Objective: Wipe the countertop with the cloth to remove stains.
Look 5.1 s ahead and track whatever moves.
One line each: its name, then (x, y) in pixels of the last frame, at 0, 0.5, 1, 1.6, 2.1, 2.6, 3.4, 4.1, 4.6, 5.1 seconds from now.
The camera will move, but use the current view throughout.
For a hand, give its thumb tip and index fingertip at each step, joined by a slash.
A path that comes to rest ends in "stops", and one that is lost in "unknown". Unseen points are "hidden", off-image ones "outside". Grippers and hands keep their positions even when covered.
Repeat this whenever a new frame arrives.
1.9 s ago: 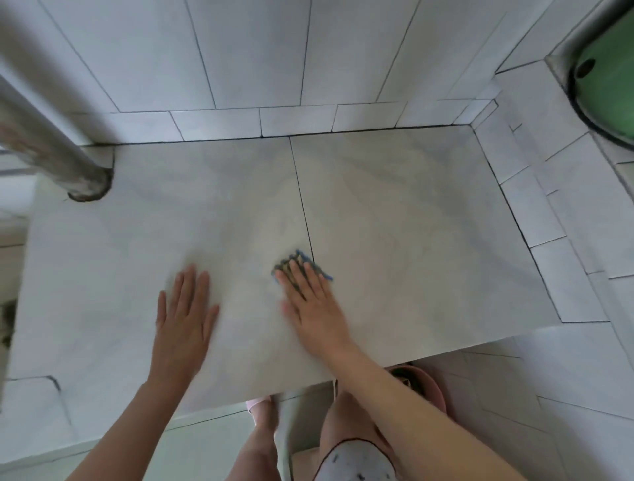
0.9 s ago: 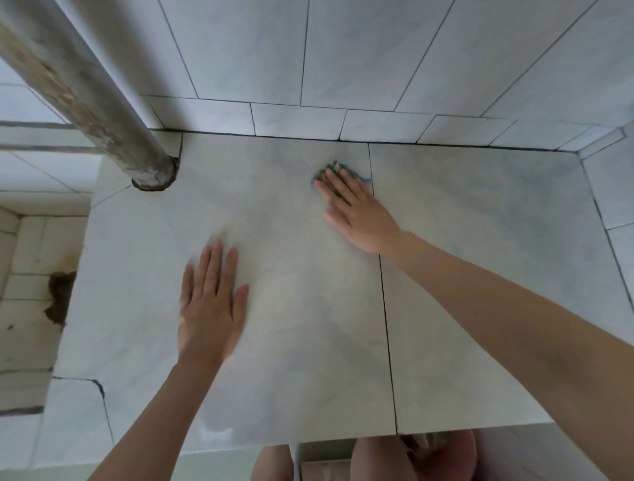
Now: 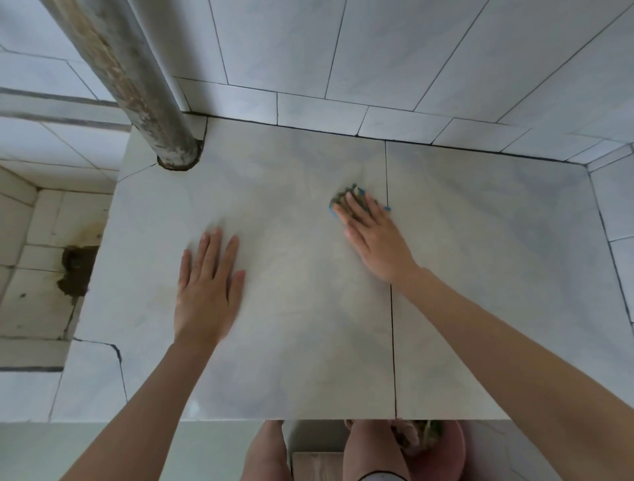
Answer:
blue and white zigzag cloth: (354, 200) (303, 335) (292, 205) (349, 154) (305, 138) (222, 121) (213, 218) (262, 196) (264, 195) (140, 182)
left hand: (238, 270)/(228, 237) (232, 268)/(223, 239) (174, 269)/(159, 238) (172, 267)/(159, 237) (172, 268)/(159, 237) (172, 267)/(159, 237) (145, 321)/(134, 287) (138, 334)/(129, 298) (138, 333)/(128, 299) (118, 341)/(125, 306)
right hand: (350, 225)/(343, 205) (307, 375)/(289, 343) (276, 241)/(275, 216) (326, 158)/(343, 140) (294, 155)/(297, 130) (204, 144)/(197, 112) (196, 250)/(198, 220) (239, 221)/(246, 200) (246, 211)/(255, 189) (118, 211)/(122, 181)

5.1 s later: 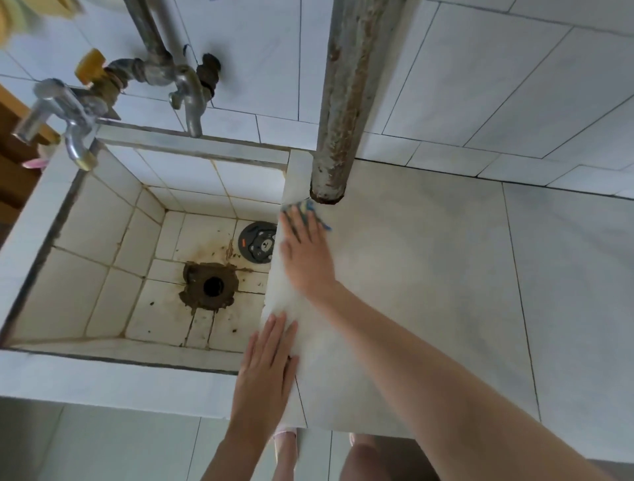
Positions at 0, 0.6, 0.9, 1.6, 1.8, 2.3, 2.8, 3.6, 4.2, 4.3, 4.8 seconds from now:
blue and white zigzag cloth: (303, 214) (288, 185) (290, 188) (397, 278) (287, 309) (415, 336) (458, 373) (497, 408) (266, 378) (265, 367) (301, 215)
left hand: (292, 353)/(289, 322) (266, 359)/(261, 328) (265, 361)/(261, 328) (267, 367)/(259, 330) (263, 372)/(258, 336) (259, 381)/(255, 340) (256, 385)/(252, 346) (247, 395)/(234, 353) (205, 386)/(178, 352) (188, 379)/(157, 351) (186, 379)/(154, 347)
right hand: (286, 238)/(285, 212) (271, 202)/(284, 176) (274, 204)/(286, 180) (374, 294)/(385, 272) (266, 343)/(267, 311) (391, 356)/(408, 325) (435, 390)/(446, 359) (470, 427)/(490, 395) (255, 422)/(247, 385) (261, 406)/(250, 373) (290, 236)/(289, 211)

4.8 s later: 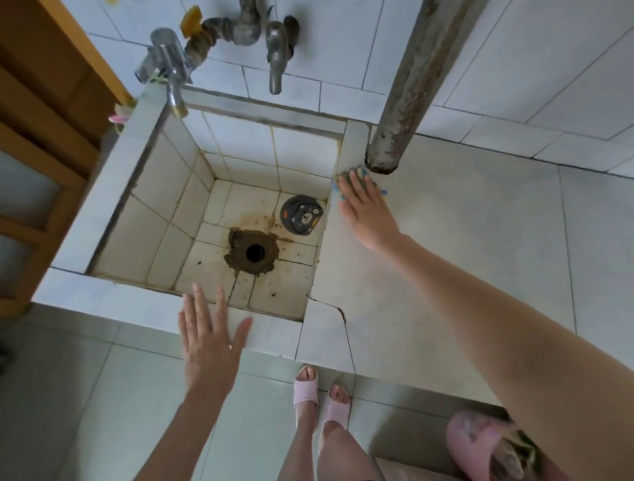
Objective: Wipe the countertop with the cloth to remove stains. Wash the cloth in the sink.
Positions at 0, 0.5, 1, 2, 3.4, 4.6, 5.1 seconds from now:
blue and white zigzag cloth: (357, 181) (285, 334) (205, 312) (174, 190) (182, 138) (197, 143) (208, 141)
left hand: (246, 319)/(218, 290) (219, 326)/(198, 299) (138, 320)/(160, 292) (163, 184)/(166, 180) (166, 129)/(170, 122) (181, 132)/(181, 122) (195, 131)/(196, 129)
right hand: (345, 200)/(344, 178) (282, 376)/(272, 340) (238, 336)/(192, 309) (208, 146)/(219, 137) (203, 129)/(213, 108) (205, 126)/(207, 127) (219, 126)/(221, 127)

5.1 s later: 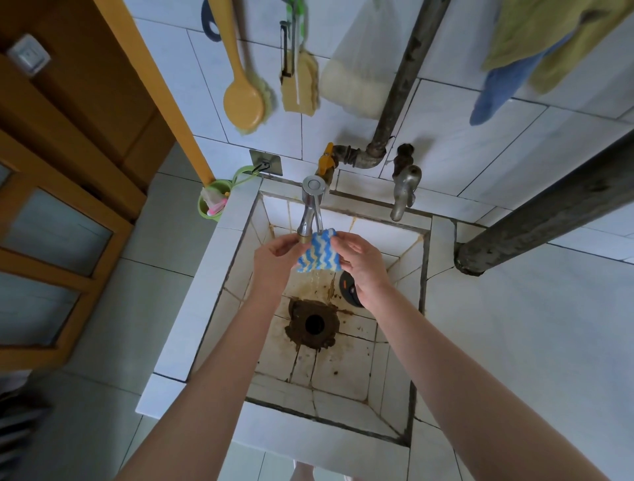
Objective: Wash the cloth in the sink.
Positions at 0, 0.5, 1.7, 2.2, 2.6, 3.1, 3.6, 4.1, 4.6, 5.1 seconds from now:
blue and white zigzag cloth: (318, 252) (318, 252) (288, 258) (289, 252) (300, 257) (312, 251) (320, 248) (313, 252) (304, 263) (302, 269)
left hand: (307, 244)/(305, 239) (300, 245)/(299, 235) (271, 247)/(272, 243) (273, 246)/(272, 240) (288, 251)/(290, 236) (300, 248)/(297, 235) (299, 244)/(302, 241) (285, 254)/(288, 251) (294, 257)/(297, 252) (293, 258)/(297, 252)
right hand: (330, 239)/(330, 238) (333, 239)/(330, 240) (298, 253)/(296, 249) (311, 255)/(306, 244) (316, 239)/(309, 241) (320, 235)/(323, 233) (328, 230)/(329, 230) (313, 243)/(318, 240) (326, 259)/(321, 244) (309, 253)/(310, 250)

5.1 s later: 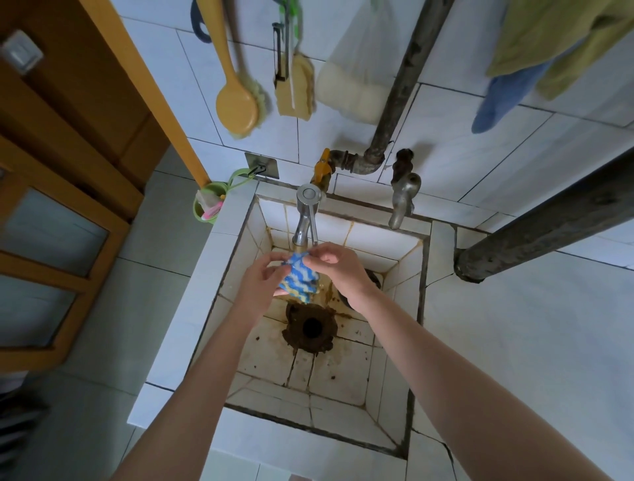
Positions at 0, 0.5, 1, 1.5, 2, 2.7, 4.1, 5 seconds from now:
blue and white zigzag cloth: (298, 277) (309, 266) (316, 262) (313, 260) (294, 252) (294, 253) (289, 253) (294, 275)
left hand: (289, 266)/(293, 260) (287, 257)/(297, 254) (294, 255)/(302, 252) (293, 256)/(298, 248) (291, 257)/(286, 252) (292, 252)/(288, 245) (279, 253)/(281, 242) (285, 263)/(289, 259)
right hand: (305, 261)/(306, 257) (323, 245)/(321, 247) (332, 243)/(331, 245) (327, 239)/(325, 241) (306, 237)/(304, 233) (306, 266)/(308, 249) (309, 261)/(308, 251) (301, 262)/(303, 255)

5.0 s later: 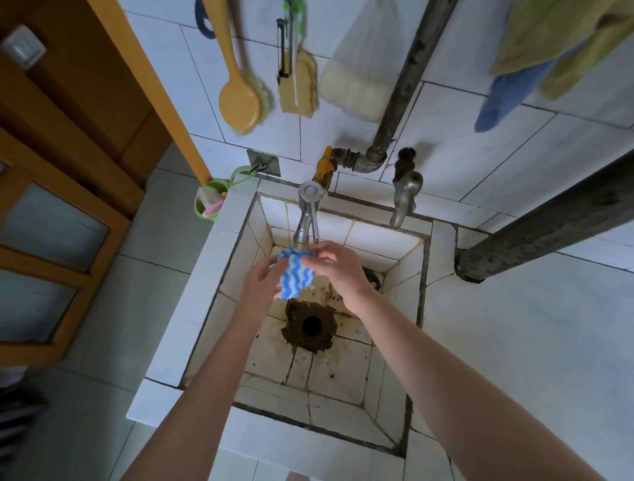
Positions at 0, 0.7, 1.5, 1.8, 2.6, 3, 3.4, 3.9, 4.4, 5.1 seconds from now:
blue and white zigzag cloth: (294, 273) (308, 266) (292, 267) (298, 256) (302, 252) (285, 253) (289, 265) (300, 265) (289, 271) (287, 260)
left hand: (286, 261)/(290, 257) (296, 251)/(297, 245) (267, 258)/(274, 260) (276, 248)/(283, 247) (280, 244)/(285, 235) (280, 242)/(287, 234) (286, 264)/(281, 248) (291, 263)/(295, 252) (286, 267)/(287, 251) (291, 267)/(296, 251)
right hand: (302, 260)/(304, 253) (316, 261)/(318, 254) (312, 252)/(310, 248) (324, 240)/(322, 238) (320, 251)/(319, 243) (283, 271)/(291, 258) (303, 263)/(304, 250) (294, 256)/(297, 251) (292, 255)/(279, 260) (287, 250)/(281, 234)

